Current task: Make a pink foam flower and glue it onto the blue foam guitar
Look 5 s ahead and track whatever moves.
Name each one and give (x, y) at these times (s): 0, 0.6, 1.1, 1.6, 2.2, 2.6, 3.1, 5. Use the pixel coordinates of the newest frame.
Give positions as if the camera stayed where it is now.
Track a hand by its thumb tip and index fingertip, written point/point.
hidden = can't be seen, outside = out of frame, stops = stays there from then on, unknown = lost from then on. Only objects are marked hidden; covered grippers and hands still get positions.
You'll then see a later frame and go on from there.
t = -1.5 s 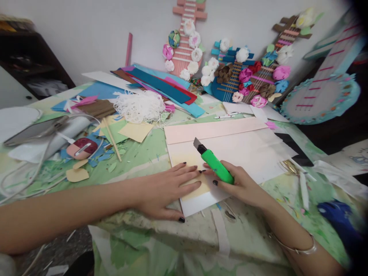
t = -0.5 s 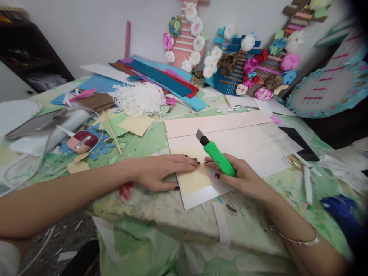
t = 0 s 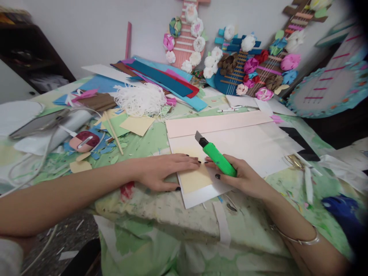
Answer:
green utility knife: (217, 157) (216, 158) (217, 158) (216, 158) (216, 158) (216, 159) (216, 158) (225, 160)
left hand: (178, 188)/(202, 168) (179, 188)/(203, 172) (179, 187)/(203, 173) (179, 187)/(203, 173) (179, 188)/(203, 173) (179, 187)/(203, 173) (179, 187)/(202, 173) (189, 207)/(201, 176)
right hand: (218, 176)/(208, 161) (218, 177)/(208, 164) (218, 177)/(207, 164) (219, 177)/(208, 166) (219, 177)/(211, 168) (219, 177)/(209, 166) (219, 177)/(208, 165) (225, 174)/(217, 165)

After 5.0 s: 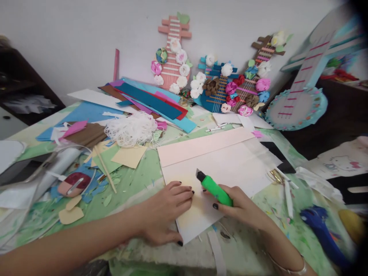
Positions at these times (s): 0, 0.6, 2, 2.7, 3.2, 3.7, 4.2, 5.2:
green utility knife: (215, 189) (240, 173) (219, 182) (216, 187) (216, 187) (215, 189) (214, 190) (214, 193)
left hand: (184, 245)/(195, 207) (188, 248)/(194, 206) (187, 214)/(198, 195) (189, 215)/(196, 193) (190, 214)/(193, 185) stops
right hand: (215, 205)/(208, 194) (242, 173)/(235, 155) (204, 175)/(203, 169) (200, 179)/(200, 173) (199, 179)/(200, 173) (198, 181)/(198, 174) (198, 182)/(198, 175) (200, 183)/(198, 178)

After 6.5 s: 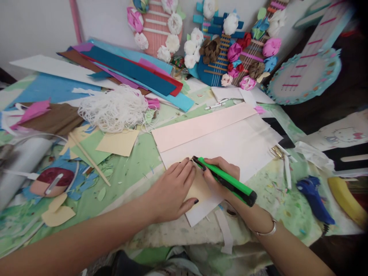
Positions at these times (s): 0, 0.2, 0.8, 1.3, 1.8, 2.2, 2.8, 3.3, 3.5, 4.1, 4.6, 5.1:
green utility knife: (224, 179) (224, 179) (225, 180) (225, 180) (224, 183) (225, 183) (227, 184) (227, 186) (226, 186) (226, 187) (227, 188) (228, 191)
right hand: (207, 168)/(205, 164) (208, 168)/(205, 165) (208, 169)/(206, 165) (207, 170)/(206, 165) (208, 171)/(206, 168) (208, 172)/(206, 168) (209, 173)/(207, 169) (209, 174)/(207, 170) (209, 173)/(207, 170) (209, 176)/(204, 168) (211, 177)/(206, 171) (210, 178)/(206, 173)

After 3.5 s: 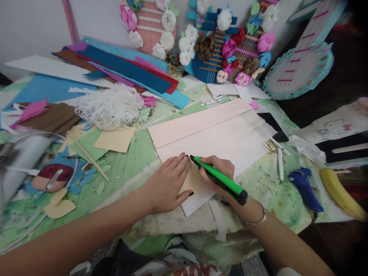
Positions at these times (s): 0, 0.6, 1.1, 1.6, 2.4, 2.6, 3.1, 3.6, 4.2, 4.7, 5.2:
green utility knife: (219, 177) (219, 179) (220, 179) (221, 182) (223, 184) (223, 185) (225, 188) (226, 187) (229, 191) stops
right hand: (203, 166)/(201, 163) (203, 169)/(198, 161) (205, 170)/(200, 164) (204, 171)/(200, 166) (204, 173)/(201, 168) (204, 173)/(200, 167) (206, 175)/(202, 168) (207, 175)/(203, 170) (209, 177)/(205, 173) (208, 178)/(205, 173) (210, 180)/(207, 175)

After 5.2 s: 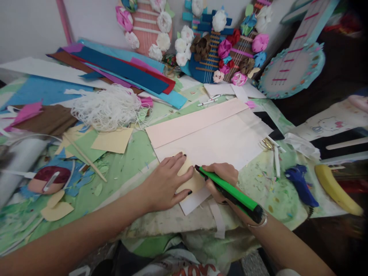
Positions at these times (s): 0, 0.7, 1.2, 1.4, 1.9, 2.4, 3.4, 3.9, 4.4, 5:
green utility knife: (228, 190) (231, 192) (232, 194) (231, 194) (233, 196) (234, 197) (238, 200) (244, 186) (240, 206) (236, 204)
right hand: (208, 178)/(205, 174) (210, 179)/(207, 176) (210, 179)/(207, 177) (209, 179)/(207, 178) (212, 180)/(208, 178) (212, 182)/(209, 179) (216, 185)/(212, 181) (222, 175)/(219, 165) (221, 195)/(216, 180) (220, 195)/(212, 180)

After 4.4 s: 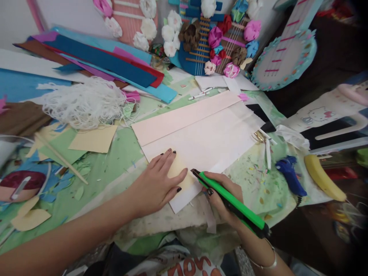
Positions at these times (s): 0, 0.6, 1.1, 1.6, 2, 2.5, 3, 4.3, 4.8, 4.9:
green utility knife: (230, 201) (226, 200) (225, 201) (224, 204) (225, 205) (227, 208) (228, 210) stops
right hand: (211, 191)/(206, 176) (210, 190)/(201, 176) (208, 191)/(199, 177) (208, 194)/(199, 179) (210, 195)/(201, 181) (210, 195)/(200, 181) stops

